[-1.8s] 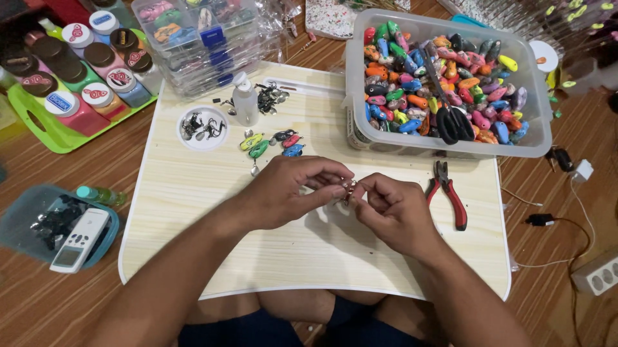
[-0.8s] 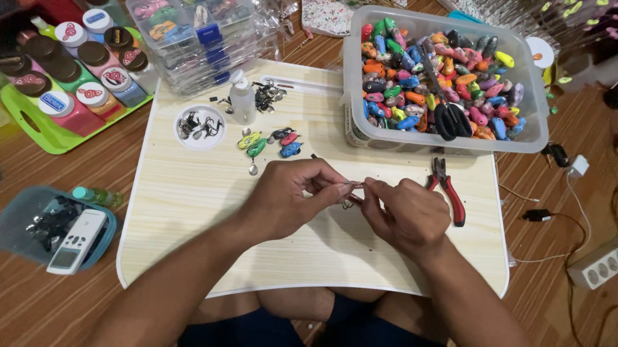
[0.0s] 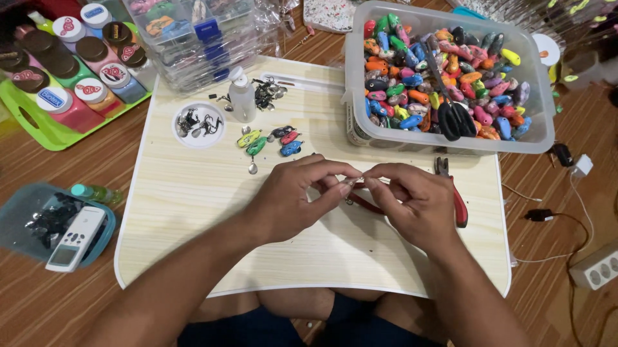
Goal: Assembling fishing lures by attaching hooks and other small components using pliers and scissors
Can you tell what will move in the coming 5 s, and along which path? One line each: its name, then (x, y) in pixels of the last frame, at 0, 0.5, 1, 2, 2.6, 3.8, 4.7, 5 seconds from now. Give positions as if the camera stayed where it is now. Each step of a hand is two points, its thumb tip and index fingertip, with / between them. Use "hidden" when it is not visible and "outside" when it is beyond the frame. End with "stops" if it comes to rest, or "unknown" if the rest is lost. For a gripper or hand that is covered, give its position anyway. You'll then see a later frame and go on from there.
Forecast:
left hand: (344, 188)/(353, 177) (341, 185)/(349, 179) (339, 182)/(347, 177) (344, 189)/(353, 181) (342, 185)/(350, 177) (337, 189)/(330, 197) (342, 191)/(350, 176) (342, 182)/(351, 164)
right hand: (370, 182)/(369, 178) (361, 186)/(358, 184) (363, 189)/(365, 197) (364, 181)/(362, 181) (363, 178)/(361, 182) (355, 182)/(355, 186) (363, 178)/(360, 174) (364, 177)/(362, 172)

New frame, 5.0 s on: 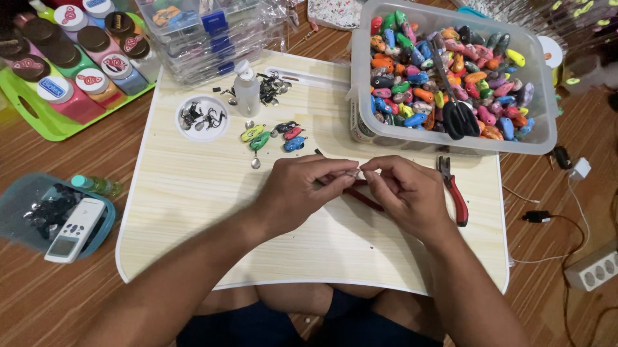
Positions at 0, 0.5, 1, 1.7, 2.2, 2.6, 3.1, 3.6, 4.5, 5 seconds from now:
translucent pinkish fishing lure with hook: (350, 174) (344, 178) (346, 177) (357, 182) (356, 183) (357, 185) (352, 186) (347, 186) (343, 190) (350, 182)
left hand: (346, 181)/(356, 163) (345, 176)/(353, 169) (343, 175)/(351, 170) (346, 181)/(359, 175) (348, 184)/(359, 178) (350, 186)/(358, 180) (351, 189)/(359, 181) (346, 181)/(344, 176) (343, 179)/(336, 184) (350, 188)/(356, 177)
right hand: (368, 177)/(366, 172) (368, 166)/(362, 163) (371, 169)/(372, 170) (367, 184)/(367, 180) (366, 186)/(369, 178) (367, 184)/(370, 181) (363, 183)/(367, 182) (358, 182)/(356, 181) (361, 186)/(365, 193) (364, 182)/(365, 177)

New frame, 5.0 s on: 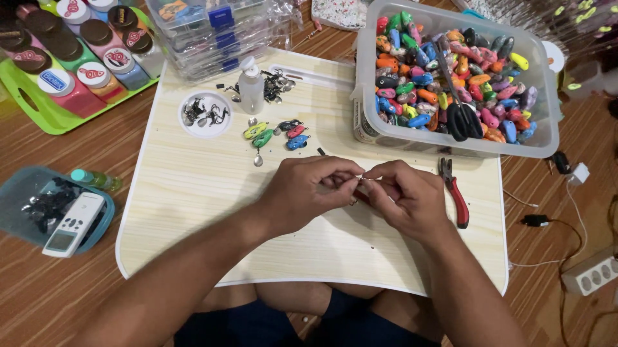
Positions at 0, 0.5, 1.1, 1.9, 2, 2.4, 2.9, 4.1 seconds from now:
translucent pinkish fishing lure with hook: (353, 181) (356, 182) (355, 183) (353, 184) (353, 183) (355, 183) (352, 177) (351, 167)
left hand: (354, 187)/(360, 176) (352, 188)/(357, 179) (350, 187)/(356, 180) (347, 185)/(353, 182) (347, 185)/(353, 184) (351, 185)/(353, 182) (352, 187)/(348, 164) (346, 165)/(330, 138)
right hand: (367, 182)/(368, 177) (367, 181)/(368, 180) (365, 182)/(365, 181) (364, 183)/(361, 182) (363, 184)/(361, 180) (366, 178)/(365, 177) (372, 175)/(370, 169) (367, 175)/(363, 166)

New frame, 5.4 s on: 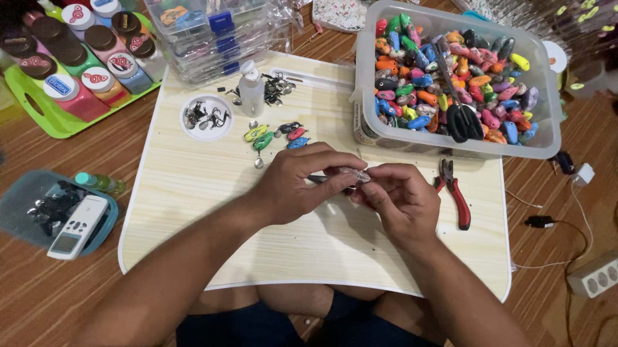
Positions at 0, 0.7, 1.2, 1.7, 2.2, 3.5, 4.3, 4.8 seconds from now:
translucent pinkish fishing lure with hook: (354, 174) (355, 172) (355, 173) (350, 170) (341, 163) (340, 164) (339, 167) (340, 171)
red-handled needle-nose pliers: (351, 189) (351, 189) (351, 189) (351, 189) (411, 184) (396, 183) (393, 186) (396, 190)
left hand: (352, 180)/(360, 164) (348, 176)/(355, 153) (346, 168)/(360, 152) (350, 189)/(358, 152) (347, 180)/(354, 147) (343, 186)/(353, 167) (344, 187)/(348, 169) (345, 188)/(349, 171)
right hand: (369, 185)/(373, 168) (362, 191)/(373, 175) (353, 194)/(370, 183) (377, 215)/(373, 181) (416, 201)/(421, 198) (405, 193)/(399, 177) (403, 192)/(400, 180) (403, 197)/(403, 185)

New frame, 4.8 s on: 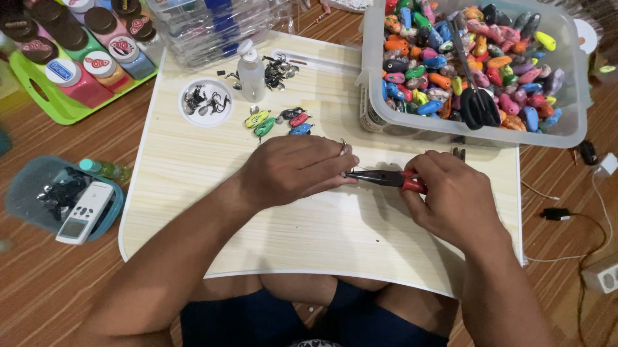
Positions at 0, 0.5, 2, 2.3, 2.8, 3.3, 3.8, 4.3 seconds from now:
red-handled needle-nose pliers: (404, 180) (407, 178) (403, 178) (404, 176) (400, 176) (399, 175) (400, 175) (396, 168)
left hand: (350, 177)/(355, 160) (353, 177)/(355, 161) (353, 176)/(357, 155) (351, 175)/(355, 157) (349, 180)/(355, 161) (352, 176)/(356, 160) (351, 174)/(354, 158) (346, 163)/(346, 145)
right hand: (411, 187)/(411, 175) (415, 157)/(419, 169) (407, 183)/(414, 179) (406, 163)/(415, 173) (411, 163)/(413, 169) (406, 173)/(410, 175) (410, 156)/(416, 168) (410, 166)/(408, 161)

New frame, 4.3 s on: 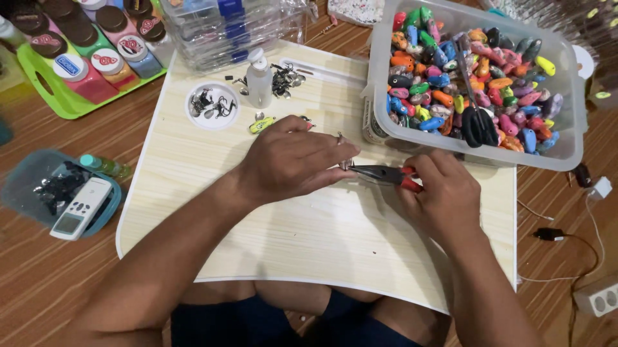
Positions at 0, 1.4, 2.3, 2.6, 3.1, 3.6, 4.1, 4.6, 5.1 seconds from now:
translucent pinkish fishing lure with hook: (345, 156) (366, 168) (364, 169) (364, 171) (364, 171) (362, 172) (358, 169) (359, 160) (350, 162)
red-handled needle-nose pliers: (403, 176) hidden (353, 177) (353, 177) (353, 177) (353, 177) (353, 177) (374, 182) (389, 182)
left hand: (351, 169)/(351, 151) (361, 178)/(365, 162) (364, 174)/(372, 159) (359, 169)/(371, 156) (357, 168)/(371, 153) (350, 163)/(366, 153) (356, 193)/(363, 152) (357, 184)/(365, 136) (354, 181)/(363, 149)
right hand: (412, 175)/(410, 170) (377, 178)/(378, 162) (372, 181)/(379, 165) (368, 188)/(380, 174) (358, 190)/(376, 170) (355, 191)/(373, 165) (355, 190)/(375, 165) (367, 194)/(371, 165) (400, 189)/(405, 169)

